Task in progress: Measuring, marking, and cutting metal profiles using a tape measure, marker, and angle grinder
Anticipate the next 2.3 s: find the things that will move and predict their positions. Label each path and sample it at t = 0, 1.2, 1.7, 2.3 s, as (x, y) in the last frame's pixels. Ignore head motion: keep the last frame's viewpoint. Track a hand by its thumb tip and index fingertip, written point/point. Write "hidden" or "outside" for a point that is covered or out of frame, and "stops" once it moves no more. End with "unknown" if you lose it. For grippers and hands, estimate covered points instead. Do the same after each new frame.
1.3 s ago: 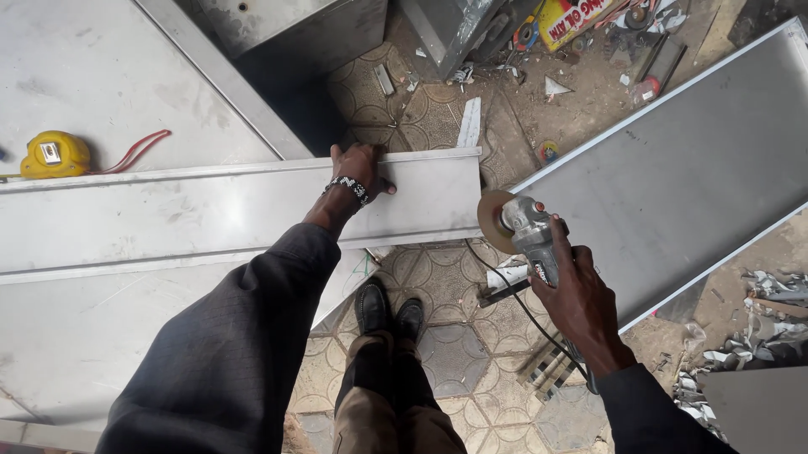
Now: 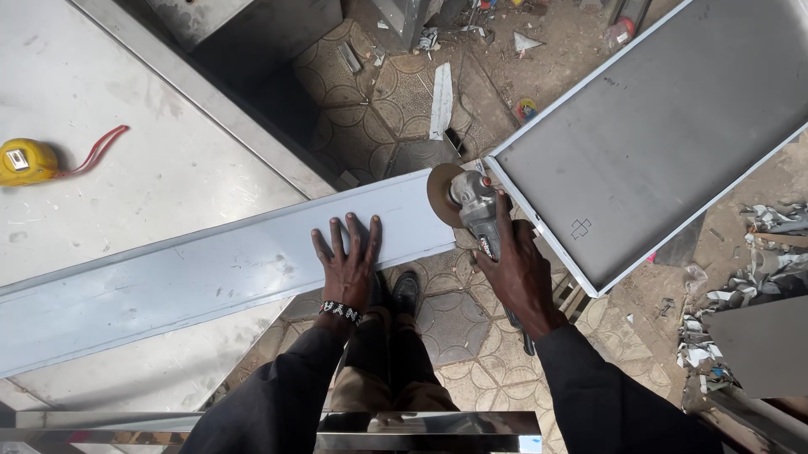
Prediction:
long metal channel profile: (227, 271) (170, 287) (162, 288) (174, 280)
angle grinder: (486, 227) (511, 305) (543, 259) (411, 111)
left hand: (363, 259)/(377, 219) (363, 254)/(374, 214) (415, 258)/(392, 225) (466, 139)/(449, 135)
right hand: (478, 258)/(500, 195) (492, 311)/(525, 255) (532, 257)/(545, 209) (511, 221)/(483, 157)

